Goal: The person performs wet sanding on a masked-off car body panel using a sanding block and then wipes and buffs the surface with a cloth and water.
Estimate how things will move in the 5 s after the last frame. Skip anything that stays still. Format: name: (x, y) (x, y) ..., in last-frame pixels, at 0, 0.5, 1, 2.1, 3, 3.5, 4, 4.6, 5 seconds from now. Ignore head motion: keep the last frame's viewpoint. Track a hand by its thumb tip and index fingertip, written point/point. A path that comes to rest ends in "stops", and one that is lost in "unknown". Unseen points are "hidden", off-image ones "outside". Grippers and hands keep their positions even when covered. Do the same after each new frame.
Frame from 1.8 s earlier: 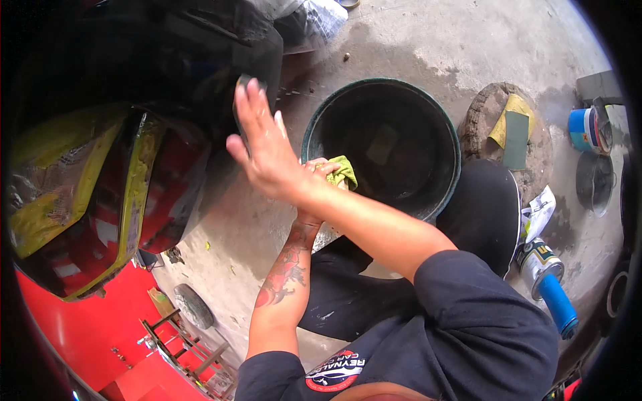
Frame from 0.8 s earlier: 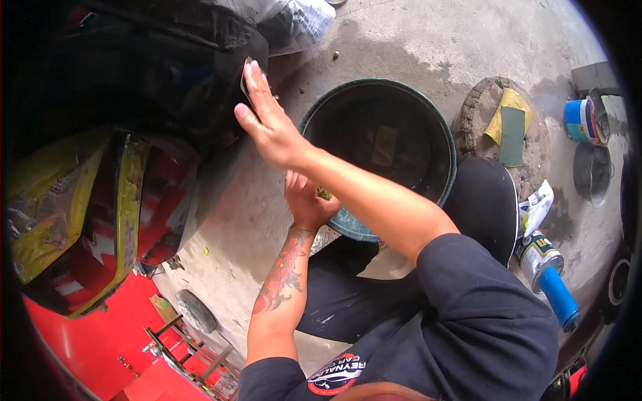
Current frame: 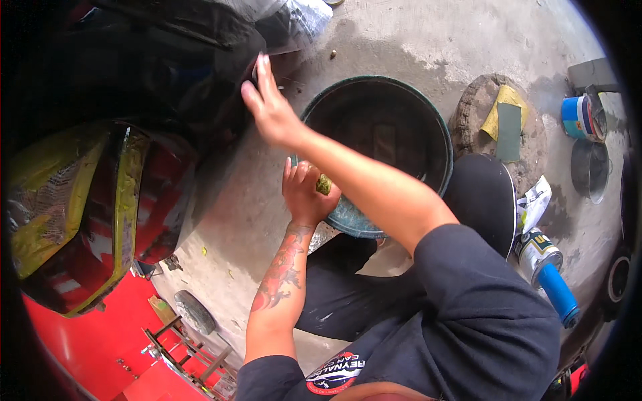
sanding block wrapped in dark sandpaper: (257, 72) (261, 57) (231, 78) (221, 68) (221, 106) (284, 93) (236, 76) stops
yellow-green cloth: (323, 184) (326, 183) (332, 167) hidden (333, 172) (326, 188) (334, 172) (334, 172) (328, 165)
right hand: (243, 83)/(264, 53) (242, 64)/(267, 39) (205, 96)/(236, 59) (210, 106)/(218, 50) (209, 143)/(225, 85) (285, 78)/(281, 58) (209, 100)/(241, 58) (202, 96)/(237, 59) (213, 100)/(244, 57)

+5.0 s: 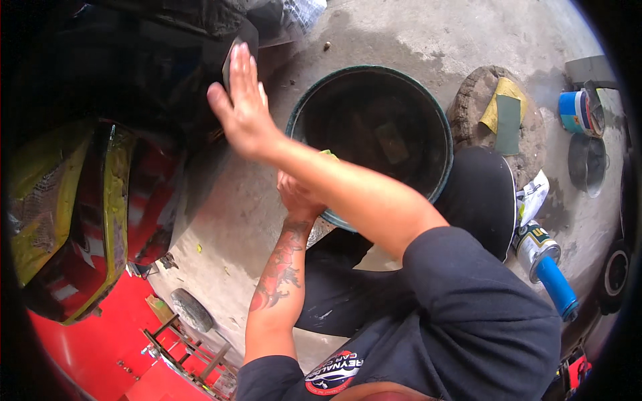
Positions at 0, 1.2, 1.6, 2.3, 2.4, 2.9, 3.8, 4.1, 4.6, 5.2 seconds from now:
sanding block wrapped in dark sandpaper: (232, 64) (248, 69) (220, 82) (149, 54) (123, 44) (92, 42) hidden (148, 60) (215, 119) (272, 41)
left hand: (337, 171)/(324, 151) (340, 165)/(324, 152) (335, 168)/(330, 154) (333, 163)/(327, 160) (338, 163)/(330, 159) (345, 152)/(334, 149) (342, 170)/(321, 150) (340, 170)/(317, 149) (337, 167)/(330, 152) (334, 167)/(328, 155)
right hand: (208, 89)/(240, 45) (232, 95)/(254, 55) (201, 121)/(225, 62) (132, 109)/(149, 35) (112, 103)/(136, 21) (83, 98)/(102, 12) unknown

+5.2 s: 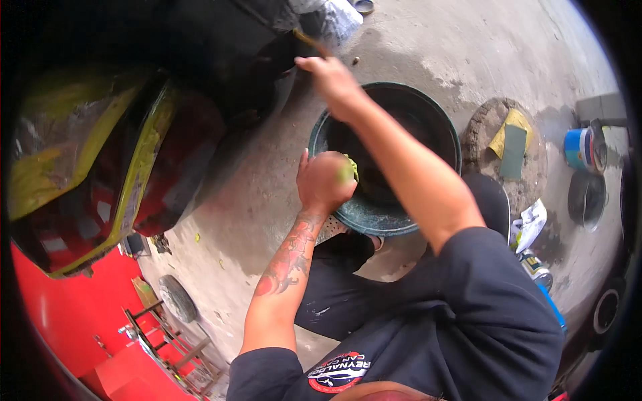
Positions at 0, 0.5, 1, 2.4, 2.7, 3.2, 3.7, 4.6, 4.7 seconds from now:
sanding block wrapped in dark sandpaper: (311, 44) hidden hidden (266, 122) (204, 182) (251, 142) (285, 104) (194, 189) (203, 177)
yellow-green cloth: (347, 171) (365, 164) (247, 114) (161, 199) (154, 203) stops
left hand: (348, 172)/(345, 159) (381, 164)/(361, 153) (265, 131)/(262, 125) (167, 202)/(176, 203) (160, 206)/(170, 207) stops
right hand: (302, 63)/(305, 64) (399, 125)/(399, 121) (383, 94)/(390, 87) (224, 129)/(273, 102) (178, 200)/(200, 172) (216, 149)/(257, 130) (235, 106)/(290, 77) (174, 212)/(187, 182) (178, 197)/(194, 170)

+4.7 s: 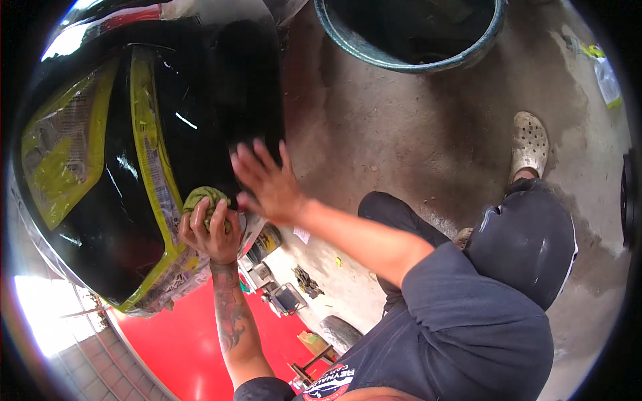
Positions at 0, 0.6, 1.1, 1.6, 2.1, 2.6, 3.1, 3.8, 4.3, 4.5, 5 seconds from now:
sanding block wrapped in dark sandpaper: (251, 160) (253, 159) (272, 157) (272, 150) (266, 83) (266, 123) (267, 160) (277, 104) (233, 66) (244, 134) (222, 54)
right hand: (239, 196)/(233, 155) (239, 201)/(235, 156) (245, 179)/(272, 139) (251, 176)/(269, 137) (238, 112)/(262, 67) (202, 72)/(220, 21) (246, 193)/(260, 148) (247, 126)/(270, 87) (205, 89)/(220, 35) (228, 172)/(227, 123) (199, 100)/(206, 46)

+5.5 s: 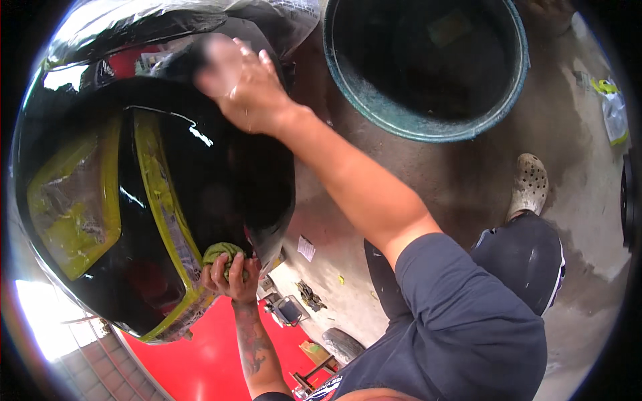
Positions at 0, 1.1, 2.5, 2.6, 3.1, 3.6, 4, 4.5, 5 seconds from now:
sanding block wrapped in dark sandpaper: (231, 55) (234, 34) (258, 30) (247, 29) (203, 45) (178, 64) (189, 60) (158, 62) (189, 48)
yellow-green cloth: (224, 259) (227, 258) (226, 260) (227, 258) (226, 256) (230, 252) (230, 248) stops
left hand: (242, 255)/(241, 254) (251, 254)/(246, 253) (248, 258)/(244, 256) (250, 255)/(245, 254) (252, 254)/(245, 252) (252, 250)/(252, 248) (251, 247)/(253, 244) (256, 246)/(254, 243) (258, 243)/(256, 240)
right hand: (202, 74)/(215, 41) (210, 43)/(227, 23) (238, 32)/(252, 17) (226, 30)/(242, 17) (190, 67)/(197, 32) (165, 95)/(172, 50) (172, 79)/(180, 41) (154, 77)/(156, 48) (179, 61)/(184, 32)

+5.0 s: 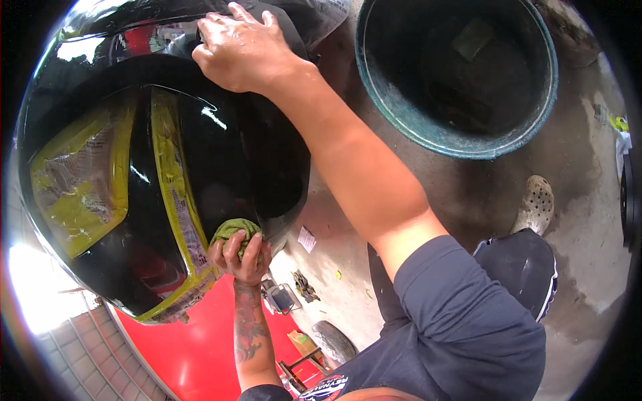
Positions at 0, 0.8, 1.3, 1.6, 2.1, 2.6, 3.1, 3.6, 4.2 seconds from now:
sanding block wrapped in dark sandpaper: (211, 35) (159, 68) (191, 79) hidden hidden hidden (297, 157) (286, 157) (271, 158)
yellow-green cloth: (236, 236) (237, 233) (236, 234) (235, 233) (233, 231) (236, 246) (246, 259) stops
left hand: (262, 236)/(260, 234) (259, 235)/(260, 232) (255, 235)/(257, 232) (257, 235)/(256, 232) (254, 224)/(252, 232) (247, 242)/(246, 242) (259, 249)/(250, 251) stops
right hand: (199, 48)/(207, 18) (148, 101)/(150, 51) (184, 116)/(175, 61) (211, 110)/(218, 52) (224, 122)/(245, 61) (251, 199)/(261, 153) (274, 174)/(300, 135) (247, 135)/(262, 80) (251, 191)/(257, 143)

